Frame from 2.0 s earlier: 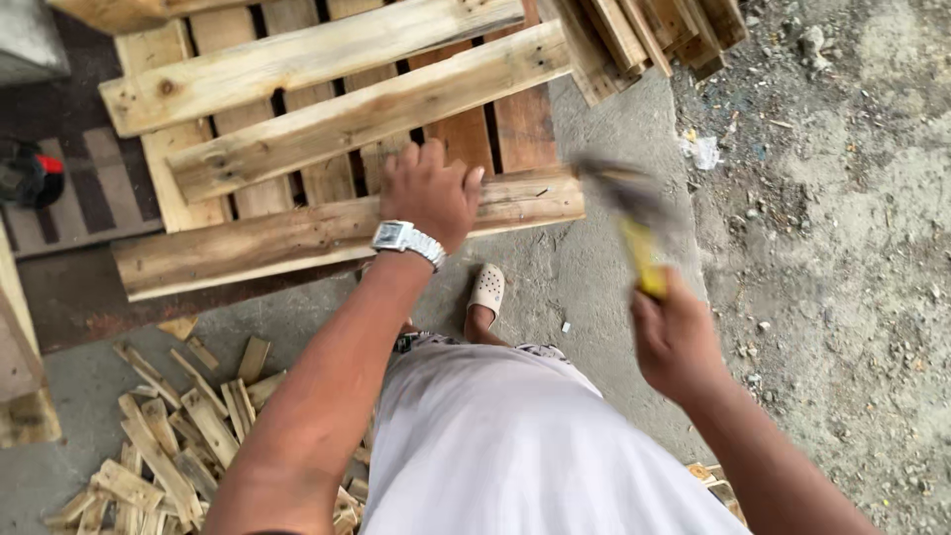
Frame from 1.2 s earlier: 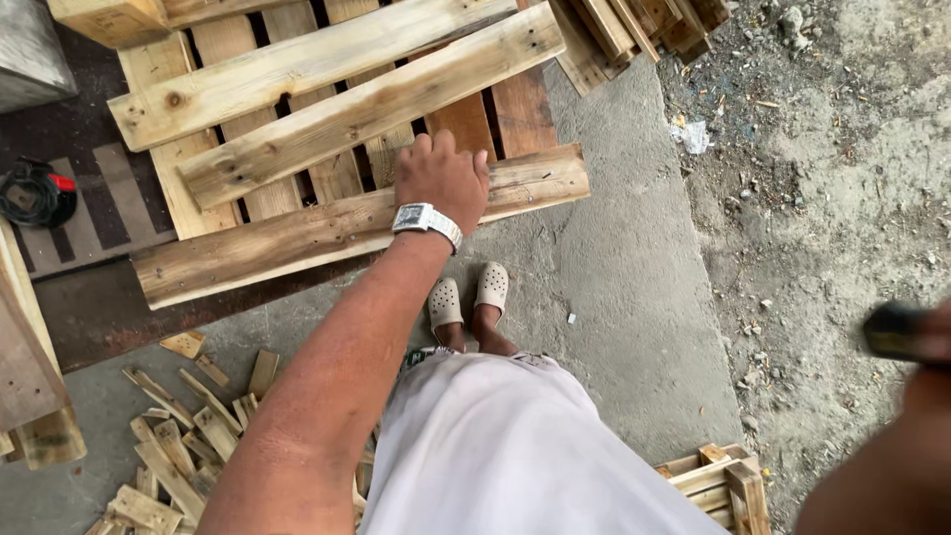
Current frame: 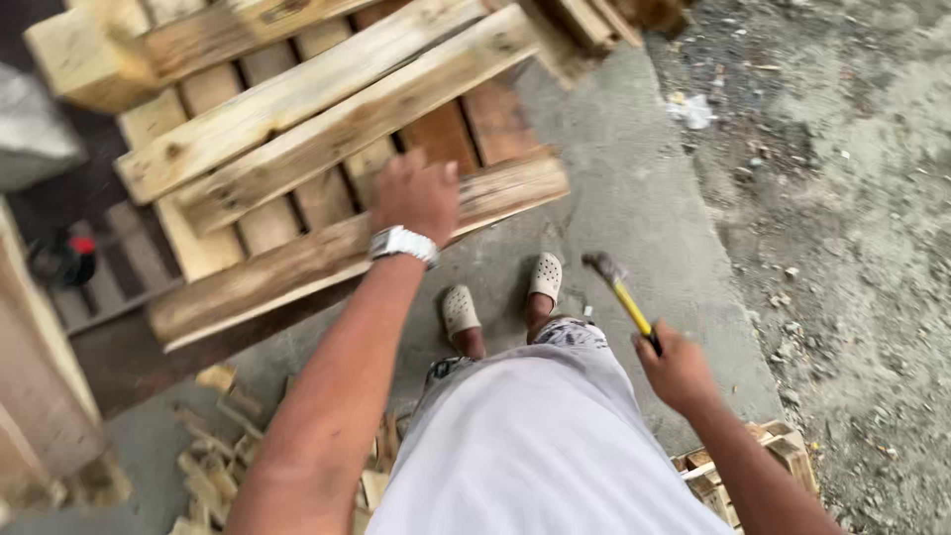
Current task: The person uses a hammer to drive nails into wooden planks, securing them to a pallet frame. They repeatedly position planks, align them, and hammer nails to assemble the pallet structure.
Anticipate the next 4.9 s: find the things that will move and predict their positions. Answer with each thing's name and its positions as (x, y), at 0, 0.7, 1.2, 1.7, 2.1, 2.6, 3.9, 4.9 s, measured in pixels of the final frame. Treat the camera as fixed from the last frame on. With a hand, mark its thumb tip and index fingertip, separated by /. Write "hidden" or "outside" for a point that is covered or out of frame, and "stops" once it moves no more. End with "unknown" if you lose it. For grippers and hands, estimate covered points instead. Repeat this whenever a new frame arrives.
claw hammer with yellow and black handle: (630, 305) (730, 129) outside outside outside outside outside outside
pale wooden plank: (305, 97) (305, 97) (305, 97) (305, 97) (305, 97) (305, 97) (289, 118) (233, 47)
left hand: (452, 167)/(440, 175) outside outside outside (348, 229)/(367, 292) (348, 196)/(341, 279) (419, 139)/(399, 126) (400, 118)/(378, 167)
right hand: (641, 342)/(656, 348) (785, 210)/(785, 218) (808, 31)/(809, 33) outside outside outside (434, 47)/(360, 47) outside

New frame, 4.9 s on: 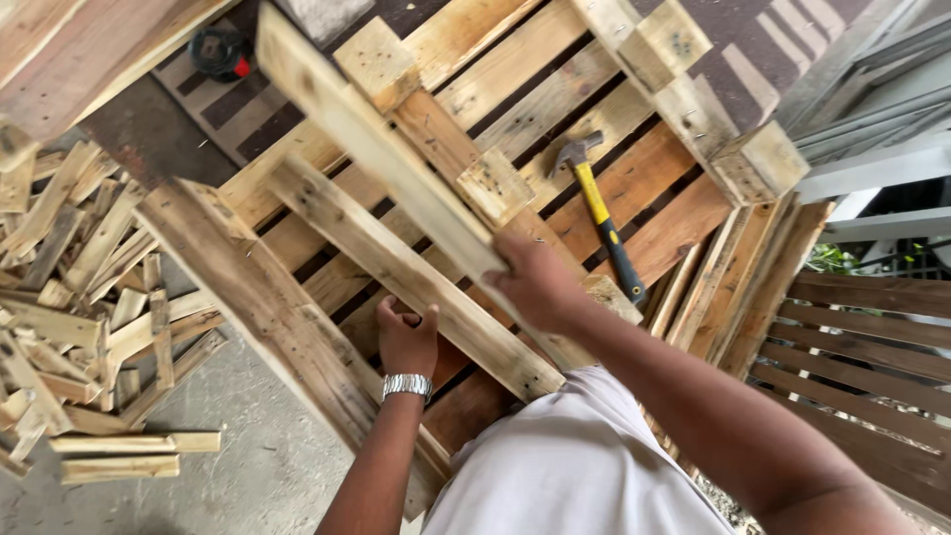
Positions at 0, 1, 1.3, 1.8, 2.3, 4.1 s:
pale plank with brown stain and knot: (416, 279) (405, 266) (379, 267) (484, 192) (489, 181) (496, 173)
pale wooden plank: (416, 186) outside (706, 2) (726, 21) (760, 49) (760, 49)
left hand: (435, 310)/(393, 299) (435, 279)/(375, 297) (381, 280)/(378, 283) (464, 220)/(461, 225) (500, 248)/(487, 256) (368, 30)/(367, 22)
right hand: (492, 272)/(506, 259) (726, 92)/(698, 43) (692, 118)/(686, 64) (678, 109)/(691, 45) (590, 341)/(574, 243) (595, 371)/(629, 308)

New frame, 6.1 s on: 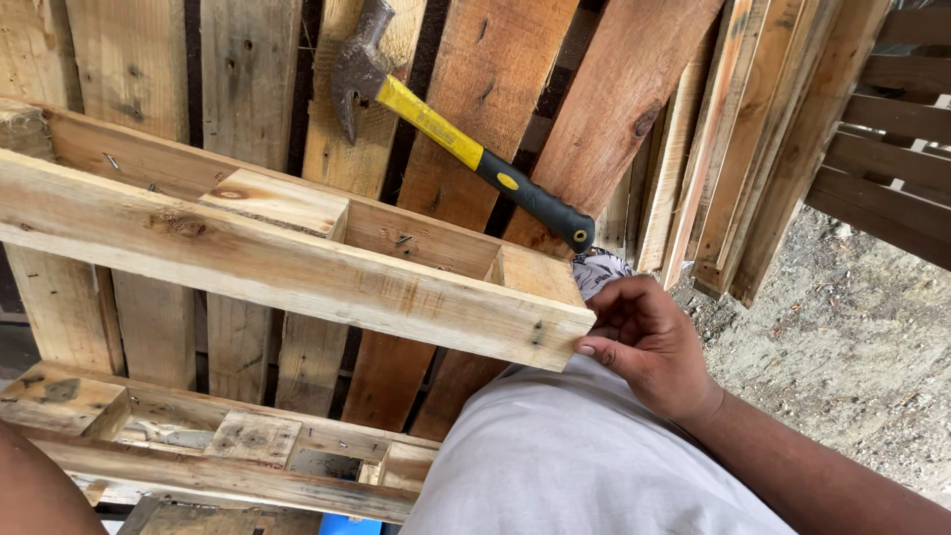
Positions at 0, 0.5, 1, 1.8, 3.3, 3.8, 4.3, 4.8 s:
claw hammer with yellow and black handle: (458, 146) (458, 146) (458, 146) (458, 146) (458, 146) (458, 146) (459, 116) (622, 183)
pale plank with brown stain and knot: (245, 260) (245, 260) (256, 258) (286, 247) (288, 234) (240, 250) stops
small bunch of dark nails: hidden hidden hidden hidden hidden (125, 333) (330, 337) (331, 327)
right hand: (588, 347)/(593, 311) (588, 342)/(586, 330) (595, 332)/(597, 320) (608, 308)/(609, 304) (608, 296)/(606, 291) (575, 175)/(603, 155) (514, 127)/(531, 74) (631, 163)/(650, 147)

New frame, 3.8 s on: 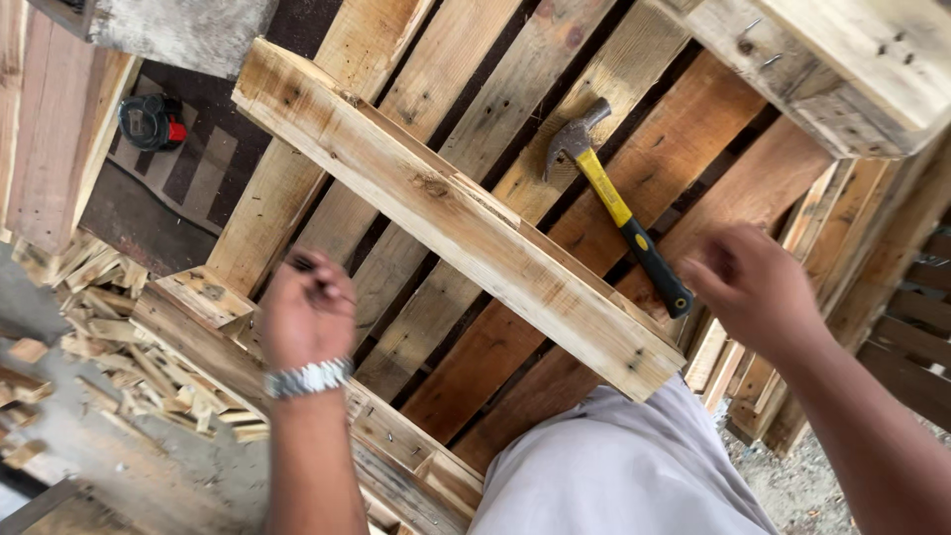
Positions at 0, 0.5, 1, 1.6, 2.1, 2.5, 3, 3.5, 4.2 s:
claw hammer with yellow and black handle: (621, 213) (632, 194) (744, 268) (752, 328) (778, 415) (779, 428) (799, 438) (839, 470) (793, 428)
small bunch of dark nails: (309, 269) (449, 332) (462, 321) (513, 336) (567, 352) (634, 368) (667, 364) (666, 351) (664, 334)
left hand: (311, 272)/(306, 262) (450, 330)/(452, 308) (461, 324)/(463, 310) (432, 222)/(438, 206) (568, 348)/(582, 326) (667, 367)/(668, 356) (676, 363)/(675, 351) (682, 352)/(682, 346) (670, 333)/(666, 323)
right hand: (687, 272)/(708, 267) (648, 226)/(668, 196) (733, 278)/(745, 273) (718, 356)/(748, 342) (749, 431)/(755, 425) (746, 455)/(749, 444) (778, 470)/(774, 450) (826, 491)/(826, 459) (799, 468)/(799, 446)

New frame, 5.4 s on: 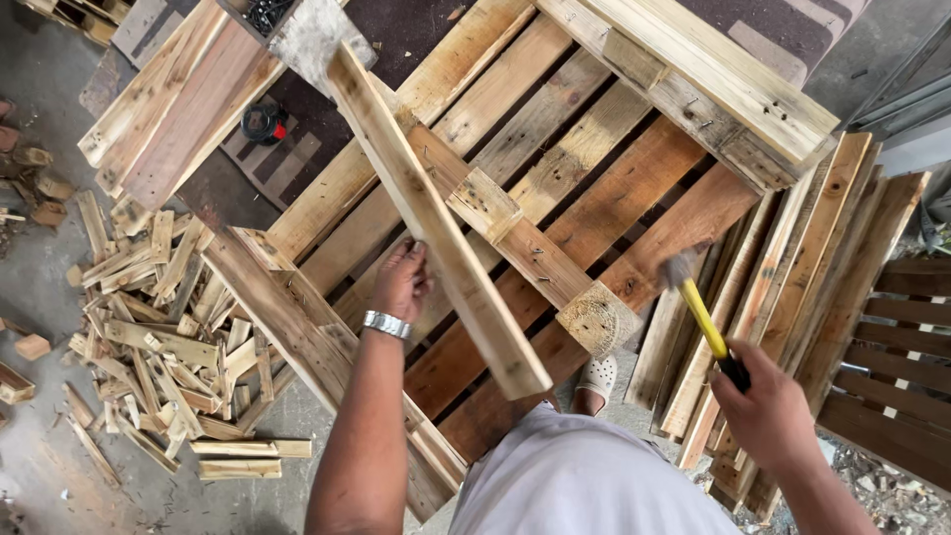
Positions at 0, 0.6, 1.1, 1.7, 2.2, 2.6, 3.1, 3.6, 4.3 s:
claw hammer with yellow and black handle: (712, 336) (641, 242) stops
pale plank with brown stain and knot: (435, 230) (525, 201) (485, 195) (490, 220) (485, 213) (486, 222) (485, 230) stops
small bunch of dark nails: hidden (427, 230) (325, 92) (335, 96) (332, 80) (324, 82) hidden hidden hidden
left hand: (421, 245)/(424, 245) (436, 239)/(439, 236) (345, 82)/(335, 63) (361, 95)/(346, 88) (358, 82)/(352, 78) (345, 87)/(344, 77) (341, 91)/(335, 85) (339, 94)/(334, 87) (334, 93)/(329, 91)
right hand: (713, 376)/(725, 352) (663, 259)/(671, 145) (579, 360)/(608, 280) (593, 374)/(649, 310) (593, 389)/(644, 334) (610, 381)/(637, 345) (627, 372)/(636, 363) (628, 375)/(635, 368) (626, 380)/(636, 379)

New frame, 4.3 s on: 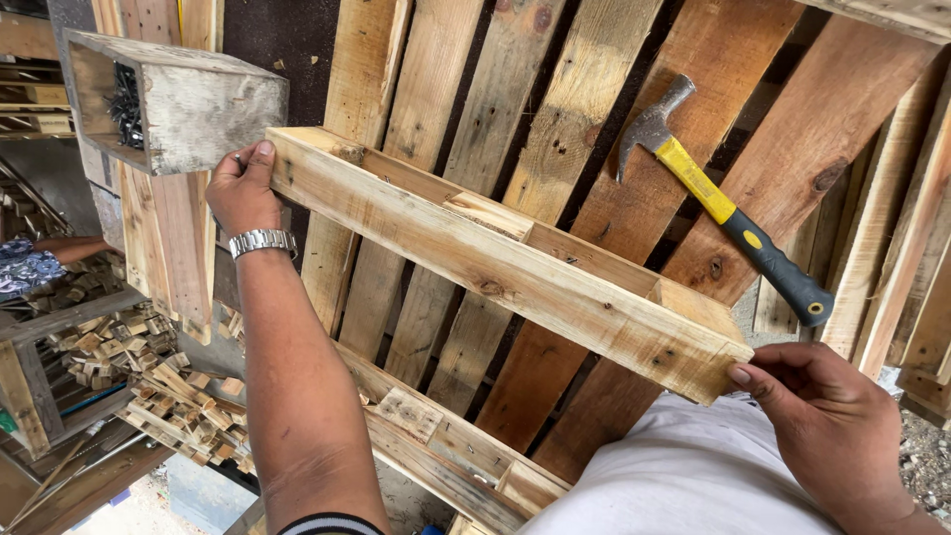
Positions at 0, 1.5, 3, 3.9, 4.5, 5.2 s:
claw hammer with yellow and black handle: (716, 205) (740, 154) outside (943, 378) (926, 372) (929, 376)
small bunch of dark nails: hidden hidden hidden hidden (646, 337) (680, 366)
left hand: (267, 144)/(263, 143) (420, 156)/(419, 132) (361, 199)/(365, 197) (652, 381)/(694, 300) (664, 375)/(666, 305) (708, 353)/(706, 341)
right hand: (744, 378)/(758, 366) (746, 201)/(735, 240) outside (932, 454)/outside (924, 455)/(946, 465) (924, 464)/(941, 452)

